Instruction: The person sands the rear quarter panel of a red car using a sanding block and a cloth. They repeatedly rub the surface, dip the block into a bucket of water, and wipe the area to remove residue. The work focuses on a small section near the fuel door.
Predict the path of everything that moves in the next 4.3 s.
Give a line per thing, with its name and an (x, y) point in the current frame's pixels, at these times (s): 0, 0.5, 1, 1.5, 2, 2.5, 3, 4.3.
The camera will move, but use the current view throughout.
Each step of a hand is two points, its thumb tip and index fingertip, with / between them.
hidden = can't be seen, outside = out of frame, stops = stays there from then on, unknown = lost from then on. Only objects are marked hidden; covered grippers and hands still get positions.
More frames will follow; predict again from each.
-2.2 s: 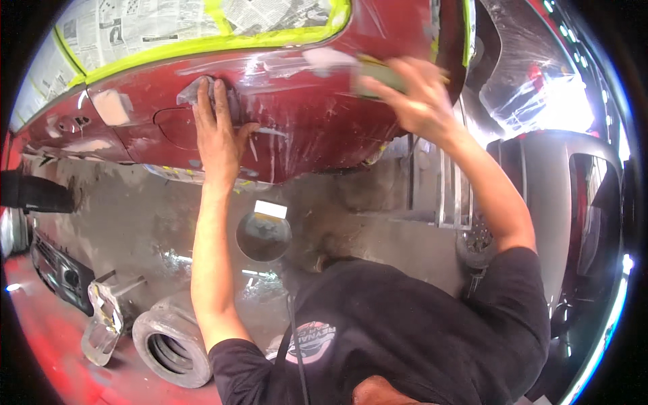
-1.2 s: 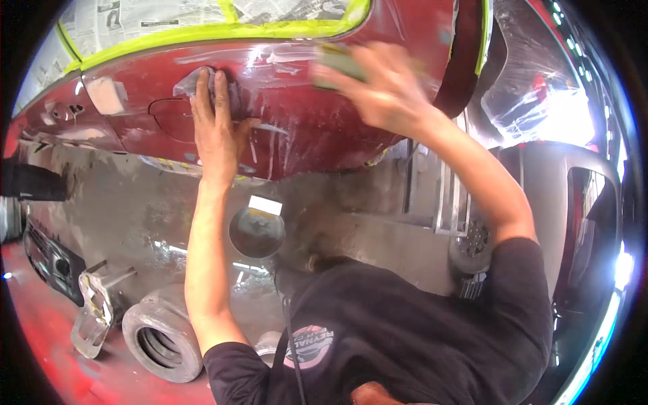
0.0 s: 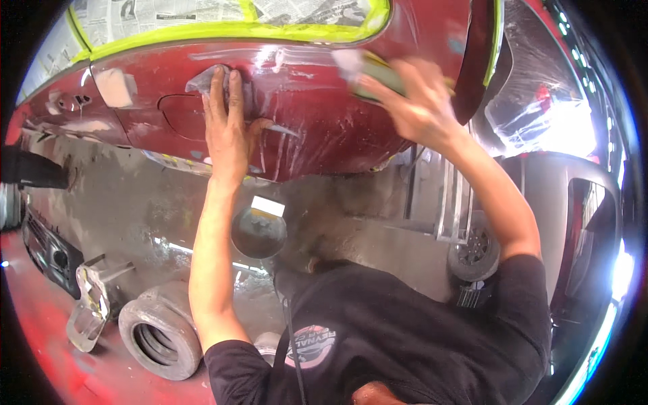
green and yellow sanding block: (393, 81) (337, 61) (322, 62) (340, 65) (400, 84) (344, 62) (331, 65) (279, 75)
right hand: (379, 97)/(349, 75) (337, 84)/(300, 68) (330, 87)/(292, 73) (350, 87)/(316, 71) (383, 94)/(356, 75) (347, 84)/(313, 63) (340, 87)/(306, 70) (286, 100)/(253, 87)

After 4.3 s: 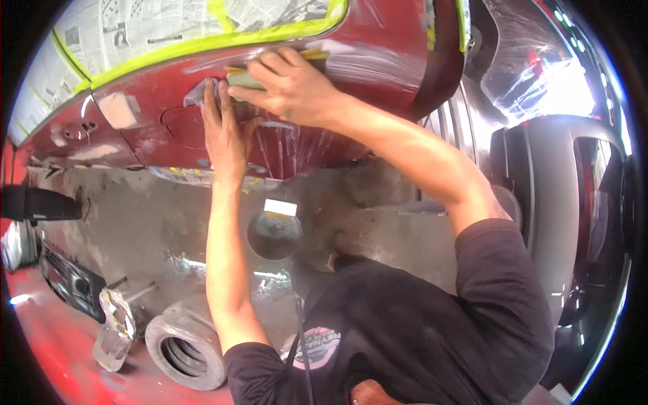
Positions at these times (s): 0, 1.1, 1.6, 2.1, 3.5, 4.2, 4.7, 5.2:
green and yellow sanding block: (265, 75) (369, 193) (373, 200) (369, 219) (384, 188) (387, 184) (387, 177) (395, 176)
gray cloth: (213, 98) (329, 55) (368, 67) (181, 115) (246, 98) (312, 85) (295, 85) (357, 89)
left hand: (256, 116)/(227, 81) (363, 63)/(333, 38) (376, 86)/(368, 56) (191, 89)/(163, 76) (252, 86)/(212, 66) (326, 84)/(292, 58) (300, 88)/(265, 49) (367, 92)/(341, 60)
right hand: (275, 96)/(244, 89) (373, 210)/(365, 189) (379, 213)/(371, 195) (375, 229)/(367, 215) (388, 199)/(378, 182) (395, 194)/(381, 177) (394, 188)/(381, 171) (401, 188)/(389, 169)

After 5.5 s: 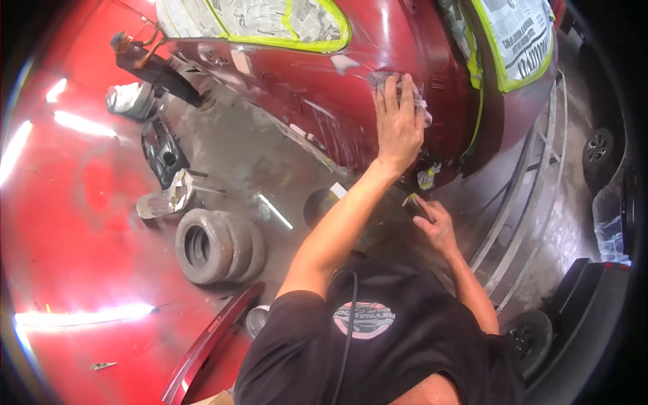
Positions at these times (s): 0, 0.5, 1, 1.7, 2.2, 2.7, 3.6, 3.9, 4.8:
green and yellow sanding block: (417, 208) (411, 217) (412, 200) (388, 77) (382, 76) (394, 63) (363, 50) (375, 54) (378, 56)
gray cloth: (399, 95) (296, 65) (409, 84) (283, 48) (280, 51) (285, 47) (282, 48) stops
left hand: (420, 109)/(409, 78) (295, 53)/(284, 48) (426, 109)/(421, 83) (294, 47)/(284, 38) (297, 51)/(283, 42) stops
right hand: (417, 221)/(418, 199) (406, 230)/(414, 210) (405, 216)/(418, 194) (391, 95)/(370, 74) (386, 93)/(364, 73) (394, 79)/(368, 65) (376, 69)/(352, 57) (382, 74)/(355, 60) (388, 79)/(361, 64)

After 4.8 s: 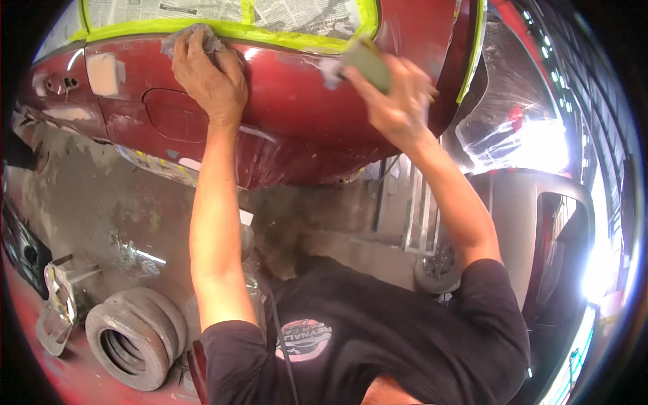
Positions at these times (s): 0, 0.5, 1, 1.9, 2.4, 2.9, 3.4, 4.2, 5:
green and yellow sanding block: (375, 69) (403, 91) (346, 54) (350, 57) (409, 119) (400, 130) (392, 117) (362, 202) (360, 213)
gray cloth: (192, 42) (203, 37) (197, 38) (194, 40) (198, 38) (199, 38) (191, 44) (397, 103) (380, 110)
left hand: (228, 45)/(209, 26) (232, 46)/(213, 26) (229, 44)/(210, 25) (226, 44)/(208, 26) (226, 43)/(208, 23) (228, 45)/(207, 27) (216, 50)/(197, 31) (405, 125)/(420, 105) (381, 127)/(389, 101)
right hand: (375, 96)/(353, 76) (379, 98)/(360, 80) (355, 82)/(330, 63) (348, 82)/(323, 63) (393, 121)/(378, 105) (382, 142)/(372, 127) (375, 127)/(363, 110) (361, 218)/(360, 201) (364, 225)/(358, 209)

